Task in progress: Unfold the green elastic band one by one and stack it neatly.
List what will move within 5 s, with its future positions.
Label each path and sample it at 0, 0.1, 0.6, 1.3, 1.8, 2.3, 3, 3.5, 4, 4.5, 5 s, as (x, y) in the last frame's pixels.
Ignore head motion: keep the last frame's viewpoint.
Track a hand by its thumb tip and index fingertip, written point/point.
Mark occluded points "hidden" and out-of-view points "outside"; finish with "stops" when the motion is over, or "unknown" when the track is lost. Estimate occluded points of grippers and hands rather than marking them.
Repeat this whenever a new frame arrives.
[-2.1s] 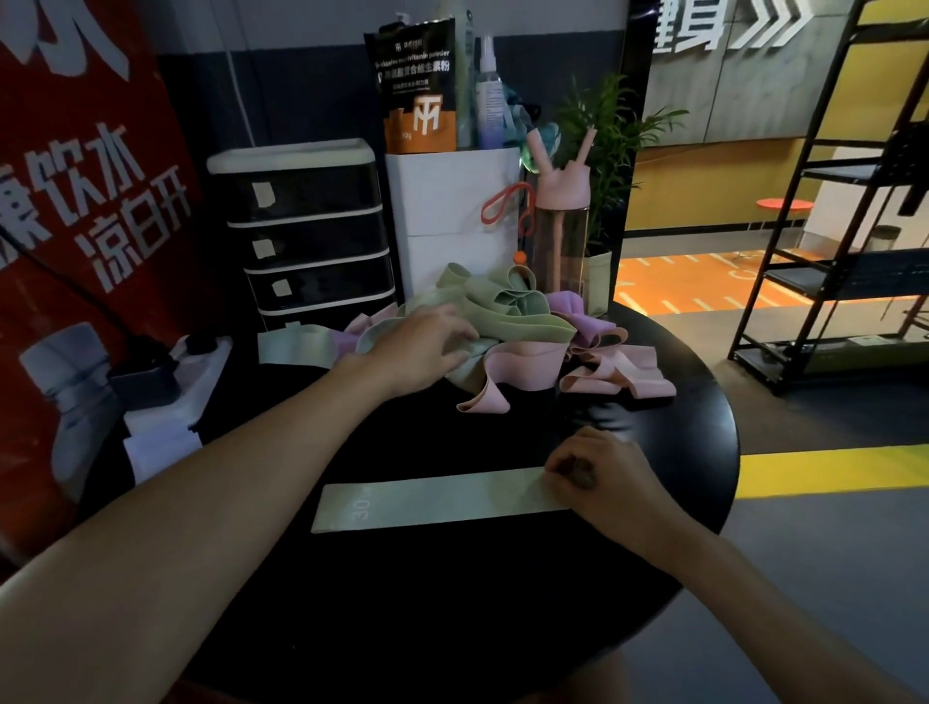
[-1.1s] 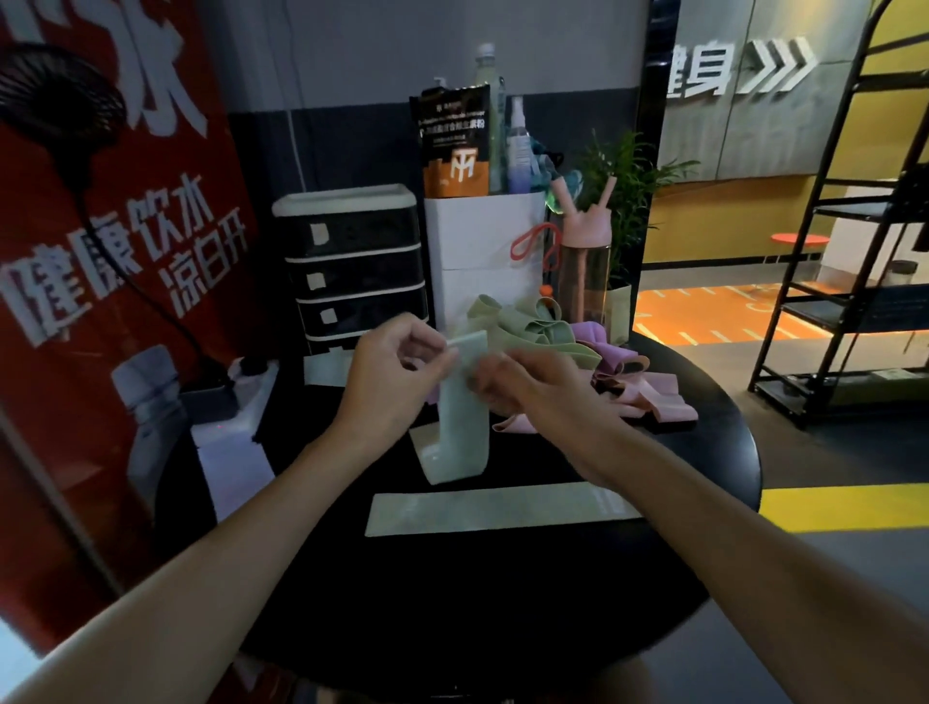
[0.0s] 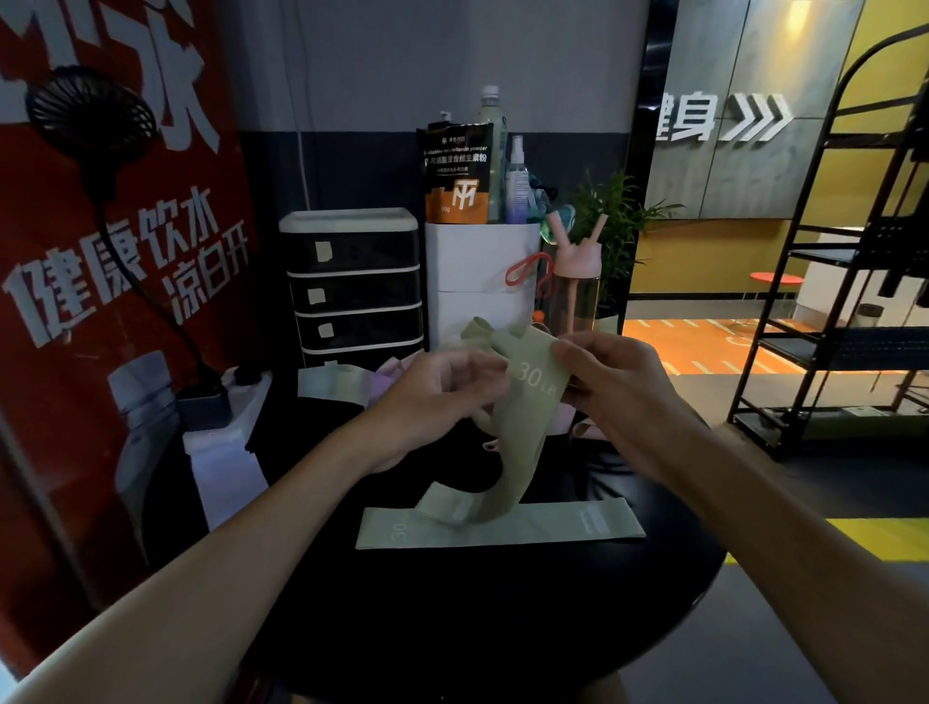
green elastic band: (520, 435) (510, 429) (488, 406) (476, 466) (509, 522) (509, 525) (521, 527) (511, 508) stops
green elastic band: (526, 373) (526, 373) (526, 373) (526, 373) (526, 373) (526, 373) (526, 373) (526, 373) (522, 363) (483, 345) (449, 374)
left hand: (504, 381)/(510, 374) (513, 355)/(516, 350) (476, 300)/(465, 287) (368, 396)/(361, 380) (388, 511)/(383, 514) (450, 546)/(450, 516) (468, 532)/(461, 506) (532, 517)/(521, 503) (525, 506)/(521, 497) (458, 336)/(453, 310) (441, 283)/(445, 284)
right hand: (558, 346)/(541, 356) (546, 337)/(533, 345) (499, 381)/(498, 364) (615, 486)/(605, 455) (623, 493)/(619, 484) (601, 538)/(593, 497) (597, 535)/(590, 505) (578, 403)/(585, 391) (573, 360)/(569, 359) (495, 284)/(483, 274) (455, 292)/(466, 258)

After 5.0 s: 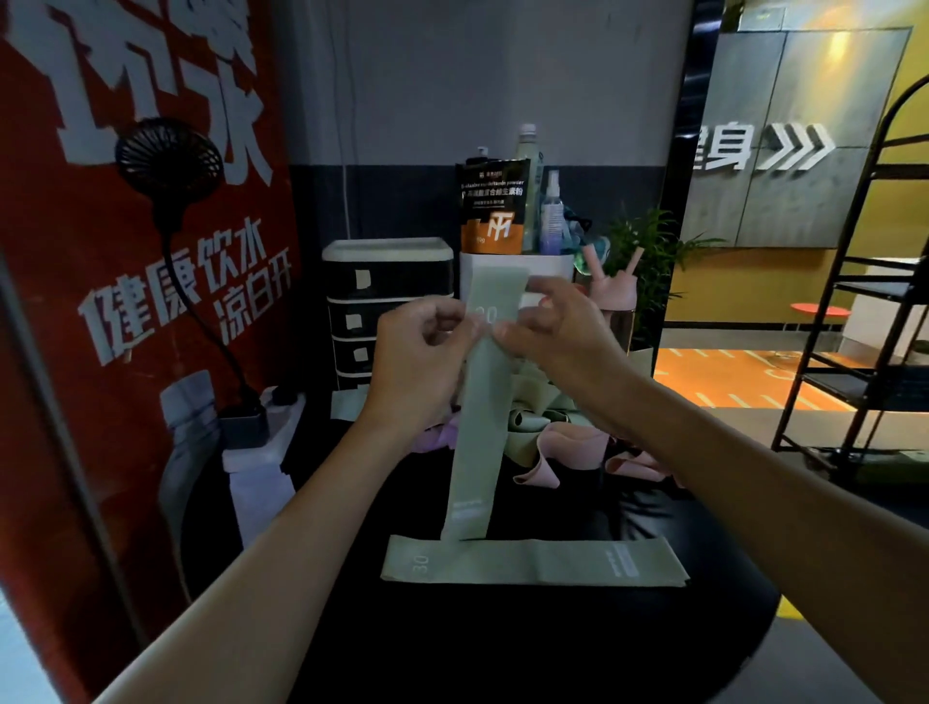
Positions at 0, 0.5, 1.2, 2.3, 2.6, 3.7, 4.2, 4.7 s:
green elastic band: (483, 406) (489, 420) (509, 472) (535, 561) (541, 562) (533, 563) stops
green elastic band: hidden hidden hidden (512, 395) (512, 395) (512, 395) (507, 392) (524, 362)
left hand: (480, 317)/(484, 318) (448, 281)/(453, 285) (396, 391)/(390, 403) (432, 545)/(431, 530) (526, 593)/(528, 546) (514, 518)/(497, 499) (511, 516)/(494, 495) (498, 474)/(497, 474)
right hand: (493, 327)/(505, 293) (485, 403)/(485, 367) (621, 539)/(599, 498) (638, 541)/(634, 523) (610, 579)/(609, 553) (556, 439)/(560, 426) (557, 397)/(553, 395) (553, 330)/(554, 335)

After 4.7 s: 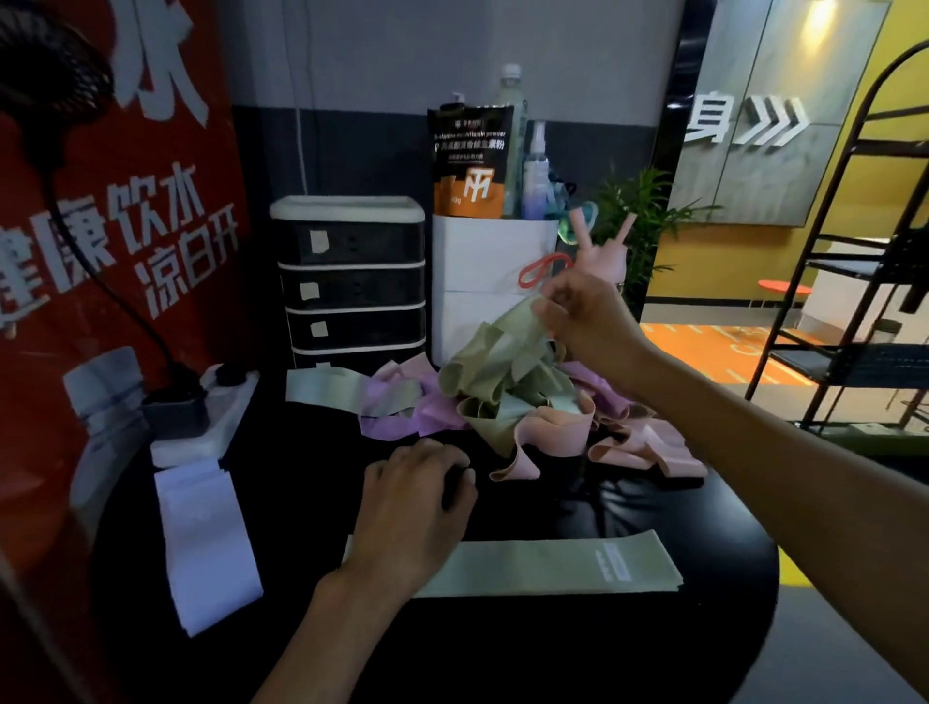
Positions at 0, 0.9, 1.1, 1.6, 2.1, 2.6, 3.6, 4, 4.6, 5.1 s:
green elastic band: (505, 341) (560, 463) (550, 460) (549, 419) (483, 480) (463, 488) (464, 401) (432, 377) (440, 375) (511, 498)
green elastic band: hidden hidden hidden hidden hidden (555, 507) (585, 447) stops
left hand: (474, 471)/(472, 469) (479, 467)/(489, 460) (455, 443)/(471, 440) (490, 339)/(503, 324) (424, 383)/(448, 378) (396, 399)/(416, 393) (410, 259)/(415, 243) (398, 231)/(398, 211) (367, 226)/(365, 206) (347, 446)/(376, 429)
right hand: (539, 304)/(541, 309) (637, 426)/(634, 435) (637, 448)/(631, 452) (574, 441)/(567, 425) (539, 498)/(516, 473) (515, 487)/(519, 490) (488, 507)/(473, 475) (464, 515)/(467, 463) (488, 494)/(473, 489) (651, 489)/(671, 490)

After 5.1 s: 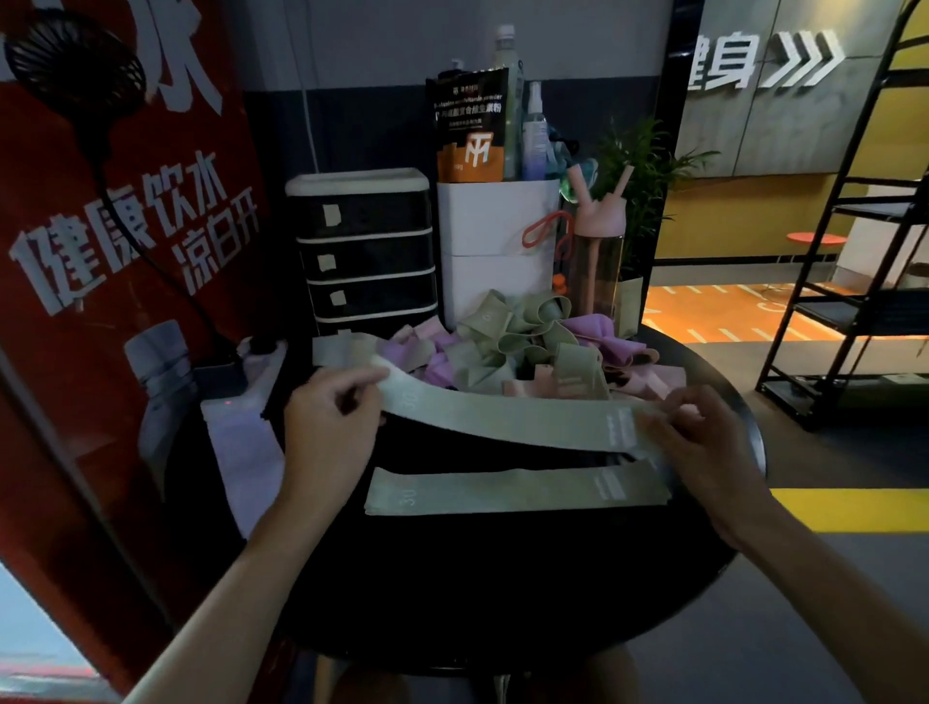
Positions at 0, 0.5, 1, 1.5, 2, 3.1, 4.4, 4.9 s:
green elastic band: (508, 420) (521, 477) (520, 481) (525, 485) (539, 483) (499, 494) stops
green elastic band: (578, 372) (578, 372) (578, 372) (578, 372) (578, 372) (536, 376) (457, 370) (459, 392)
left hand: (367, 387)/(391, 370) (385, 475)/(397, 465) (481, 513)/(482, 463) (473, 509)/(486, 477) (529, 483)/(529, 463) (541, 358)/(533, 317) (337, 241)/(338, 246) (352, 266)/(353, 271)
right hand: (641, 416)/(657, 415) (638, 451)/(640, 457) (610, 503)/(596, 461) (609, 508)/(599, 469) (611, 443)/(611, 426) (549, 293)/(536, 305) (545, 417)/(519, 403) (561, 470)/(534, 427)

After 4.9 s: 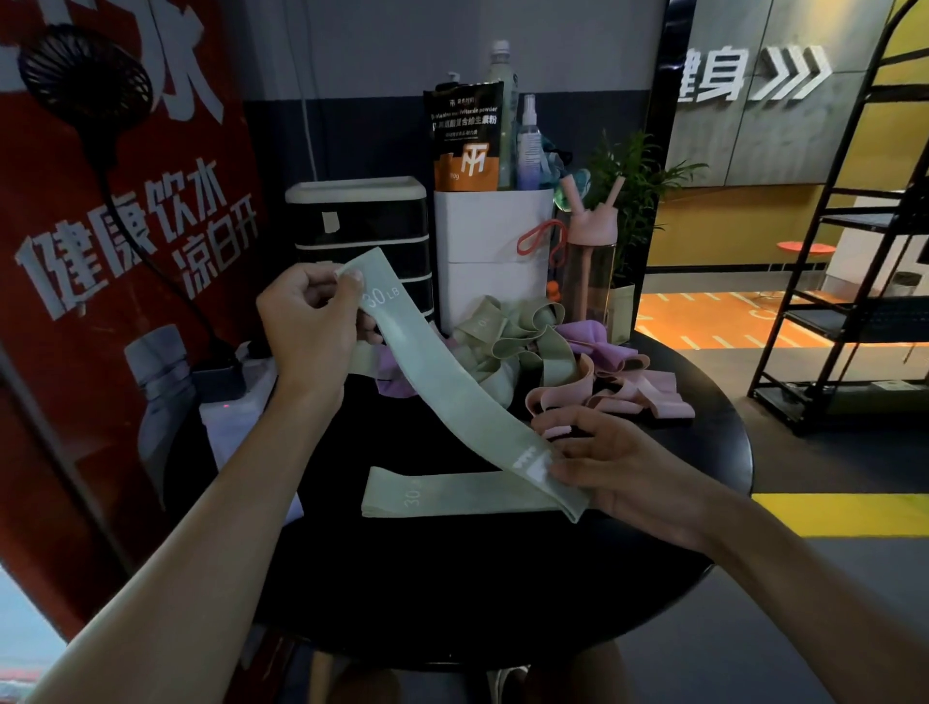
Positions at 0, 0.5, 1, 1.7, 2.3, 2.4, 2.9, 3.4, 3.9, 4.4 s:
green elastic band: (454, 395) (508, 460) (513, 488) (533, 488) (532, 488) (534, 488) (531, 489) (509, 490) stops
green elastic band: hidden hidden hidden hidden hidden hidden (558, 354) (558, 354) (547, 364) (534, 349)
left hand: (351, 273)/(352, 277) (375, 442)/(386, 431) (385, 487)/(394, 480) (521, 504)/(531, 478) (522, 505)/(518, 481) (522, 506)/(518, 480) (516, 505)/(519, 472) (519, 402)/(509, 382) (510, 420)/(497, 395) (503, 386)/(494, 377)
right hand: (553, 470)/(527, 429) (632, 437)/(631, 434) (621, 462)/(615, 462) (590, 499)/(585, 483) (585, 508)/(586, 479) (583, 509)/(588, 482) (589, 506)/(590, 479) (576, 407)/(573, 397) (529, 337)/(524, 335) (541, 319)/(533, 301)

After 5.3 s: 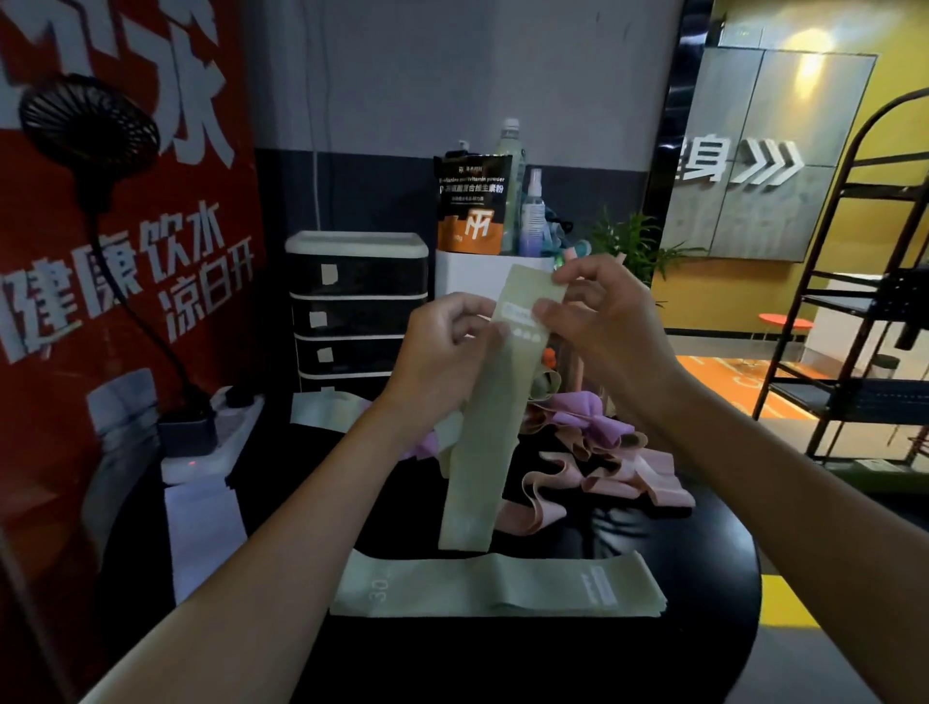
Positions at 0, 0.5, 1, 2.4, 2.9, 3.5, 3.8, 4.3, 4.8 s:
green elastic band: (495, 406) (522, 428) (525, 517) (517, 586) (517, 588) (489, 587) stops
green elastic band: (487, 454) (487, 454) (487, 454) (487, 454) (487, 454) (487, 454) (492, 457) (486, 448) (474, 387)
left hand: (502, 324)/(503, 318) (508, 447)/(510, 423) (432, 501)/(437, 484) (494, 615)/(504, 563) (489, 617)/(499, 571) (499, 493)/(494, 495) (511, 433)/(501, 411) (495, 407)/(500, 405) (462, 330)/(467, 329)
right hand: (537, 305)/(549, 279) (603, 337)/(611, 322) (661, 480)/(652, 476) (616, 619)/(603, 578) (602, 575)/(598, 555) (510, 512)/(512, 483) (504, 512)/(512, 485) (509, 514)/(514, 489) (524, 455)/(526, 439)

